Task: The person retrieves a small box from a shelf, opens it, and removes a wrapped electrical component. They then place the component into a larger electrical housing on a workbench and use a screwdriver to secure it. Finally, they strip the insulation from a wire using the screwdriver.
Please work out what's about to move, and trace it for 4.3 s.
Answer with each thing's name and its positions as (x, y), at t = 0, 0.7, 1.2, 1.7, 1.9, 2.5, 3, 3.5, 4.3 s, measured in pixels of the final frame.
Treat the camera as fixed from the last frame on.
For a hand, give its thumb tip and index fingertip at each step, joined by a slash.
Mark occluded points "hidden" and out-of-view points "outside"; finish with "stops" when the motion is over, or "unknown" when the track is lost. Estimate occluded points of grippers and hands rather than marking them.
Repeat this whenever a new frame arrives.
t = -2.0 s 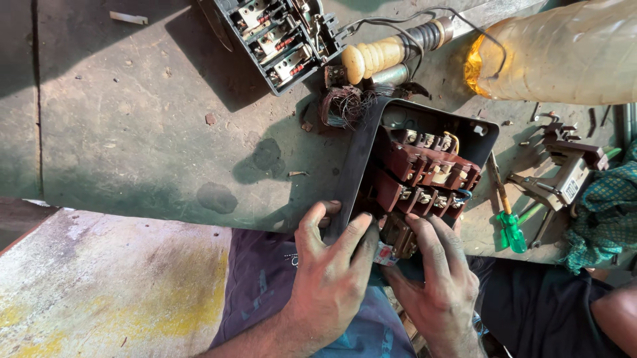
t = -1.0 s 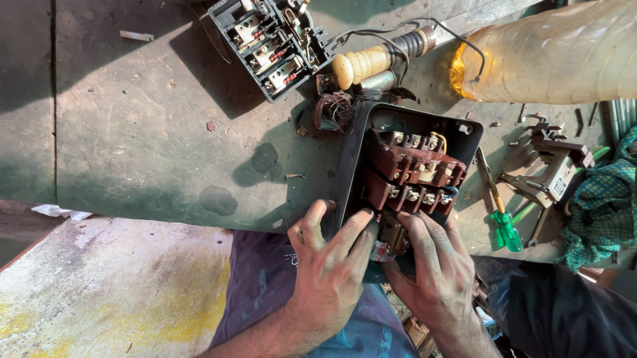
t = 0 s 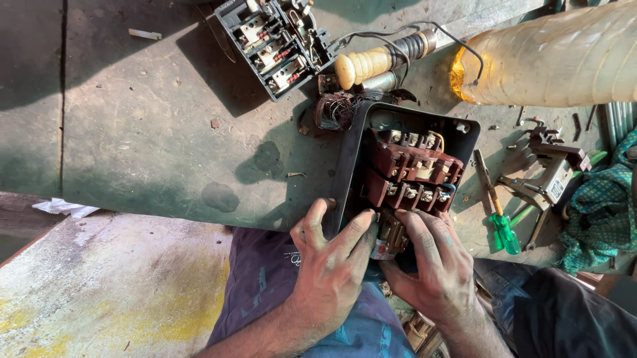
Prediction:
green-handled screwdriver: (497, 210) (497, 210) (497, 210) (497, 210) (497, 210) (486, 203) (545, 263) (548, 273) (465, 256)
dark metal electrical housing: (402, 181) (402, 181) (397, 179) (397, 177) (395, 175) (388, 182) (385, 181) (408, 176) (411, 181)
small cream relay component: (388, 238) (387, 235) (386, 231) (389, 231) (389, 226) (377, 221) (376, 222) (397, 213) (410, 225)
left hand: (363, 250)/(370, 228) (361, 246)/(365, 222) (355, 245)/(365, 221) (355, 235)/(384, 200) (367, 222)/(387, 194) (366, 220)/(384, 192) (371, 230)/(392, 197) (374, 213)/(406, 182) (401, 219)/(415, 191)
right hand: (386, 254)/(405, 212) (383, 246)/(404, 211) (382, 249)/(400, 204) (380, 242)/(400, 204) (379, 237)/(399, 205) (483, 228)/(506, 215) (547, 297)/(573, 290) outside (606, 260)/(541, 216)

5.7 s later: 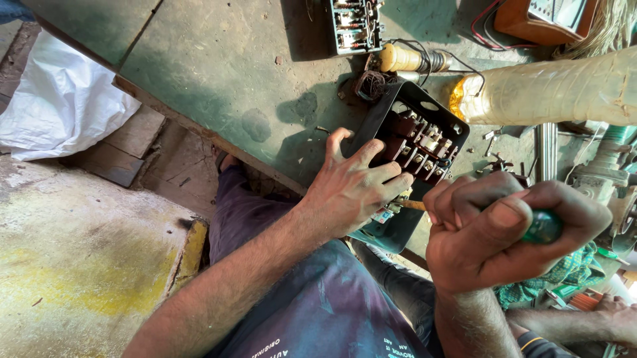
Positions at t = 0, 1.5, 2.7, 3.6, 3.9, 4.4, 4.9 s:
green-handled screwdriver: (468, 214) (450, 227) (468, 278) (487, 232) (489, 214) stops
dark metal electrical housing: (408, 166) (393, 171) stops
short black wire with metal terminal: hidden hidden hidden hidden hidden (429, 50) (339, 50)
left hand: (381, 201)/(406, 177) (359, 190)/(387, 174) (342, 177)/(355, 143) (352, 139)/(337, 118) (356, 116)/(347, 96) (442, 45)/(452, 20) (313, 39)/(325, 39)
right hand: (506, 209)/(510, 193) (410, 224)/(433, 193) (435, 266)/(456, 245) (459, 207)/(469, 193) (408, 43)/(415, 27) (450, 83)/(460, 61) (362, 98)/(367, 60)

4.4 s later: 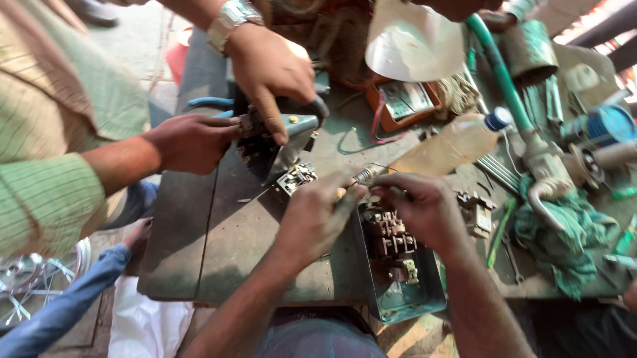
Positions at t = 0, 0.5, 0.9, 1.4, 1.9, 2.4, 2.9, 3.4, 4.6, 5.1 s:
green-handled screwdriver: (462, 250) (462, 250) (462, 250) (450, 249) (538, 319) (387, 341) (254, 326) (257, 303) (275, 284) (246, 304)
short black wire with metal terminal: (356, 189) (312, 216) (291, 267) (293, 273) (285, 259) (273, 274) (283, 271) (286, 267) (272, 267) (264, 273)
left hand: (358, 192)/(355, 175) (296, 225)/(302, 218) (282, 277)/(281, 267) (289, 278)/(290, 263) (275, 254)/(281, 243) (257, 283)/(269, 268) (286, 282)/(283, 272) (291, 278)/(284, 268) (271, 290)/(286, 287) (273, 283)/(278, 280)
right hand: (382, 191)/(378, 178) (341, 227)/(330, 209) (444, 252)/(453, 238) (451, 274)/(463, 258) (522, 328)/(538, 318) outside (389, 328)/(372, 313) (382, 297)/(365, 286) (397, 267)/(375, 278) (354, 288)/(341, 298)

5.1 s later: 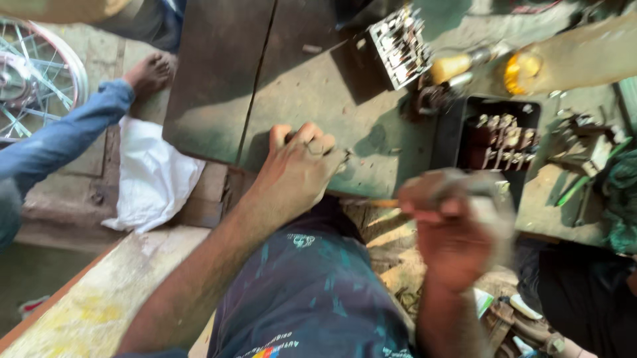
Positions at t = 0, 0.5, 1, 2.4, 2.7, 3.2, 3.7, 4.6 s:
green-handled screwdriver: (408, 204) (423, 193) (436, 180) (425, 174) (423, 171) (419, 164) (408, 163) (422, 164)
short black wire with metal terminal: (323, 151) (309, 126) (313, 133) (307, 145) (308, 146) (310, 143) (301, 151) (305, 174)
left hand: (333, 165)/(338, 164) (336, 166)/(331, 159) (334, 181)/(336, 168) (323, 190)/(328, 175) (326, 186)/(328, 176) (320, 183)/(326, 174) (324, 191)/(320, 178) (322, 193)/(322, 181)
right hand: (478, 201)/(451, 208) (520, 199)/(486, 205) (531, 186)/(495, 194) (525, 165)/(490, 179) (525, 159)/(489, 175) (524, 141)/(489, 163) (511, 145)/(476, 168) (512, 155)/(477, 172)

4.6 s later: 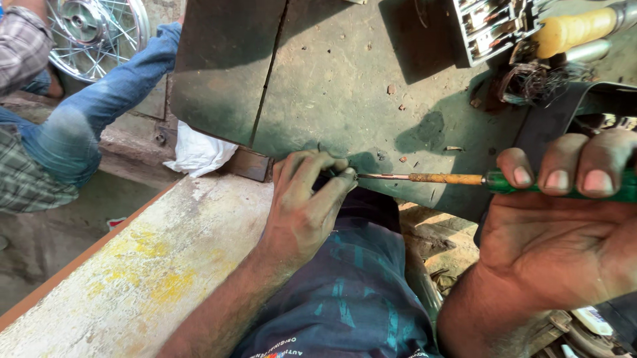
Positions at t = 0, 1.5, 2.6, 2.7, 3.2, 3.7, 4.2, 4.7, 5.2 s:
green-handled screwdriver: (493, 181) (447, 207) (402, 227) (399, 228) (393, 236) (457, 320) outside outside outside
short black wire with metal terminal: (333, 164) (338, 173) (347, 172) (348, 173) (349, 171) (337, 169) (356, 154) hidden hidden
left hand: (351, 189)/(352, 176) (338, 186)/(350, 177) (346, 183)/(356, 175) (346, 184)/(355, 175) (344, 185)/(352, 180) (345, 189)/(356, 177) (367, 155)/(373, 146) (365, 99)/(366, 93) (333, 84)/(327, 88)
right hand: outside/(582, 214) (632, 258)/(567, 243) (520, 328)/(502, 306) (519, 333)/(498, 310) outside/(490, 336) outside outside outside outside

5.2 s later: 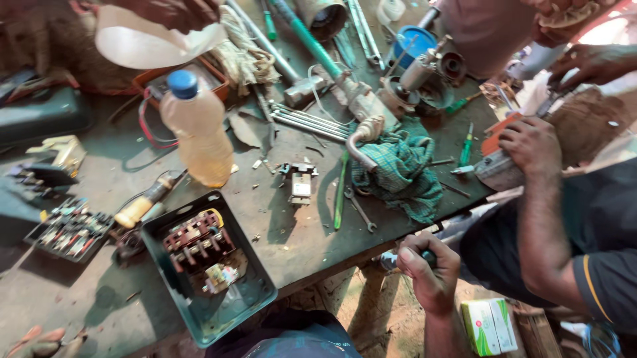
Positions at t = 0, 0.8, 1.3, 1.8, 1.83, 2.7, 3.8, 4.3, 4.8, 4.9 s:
green-handled screwdriver: (423, 258) (323, 324) outside outside outside outside outside outside outside outside
short black wire with metal terminal: hidden outside (27, 336) (66, 341) (66, 341) (65, 342) (68, 349) (90, 335) stops
left hand: (70, 321)/(63, 328) outside (64, 343)/(45, 336) (77, 349)/(69, 346) (77, 349)/(69, 344) (77, 349)/(54, 357) (65, 350)/(20, 347) (70, 341)/(51, 318) stops
right hand: (409, 253)/(408, 258) (345, 309)/(350, 322) (100, 355)/outside (39, 353)/(57, 349) (34, 355)/(53, 350) (17, 346)/(42, 343) outside outside/(40, 352) outside/(22, 353) outside/(22, 353)

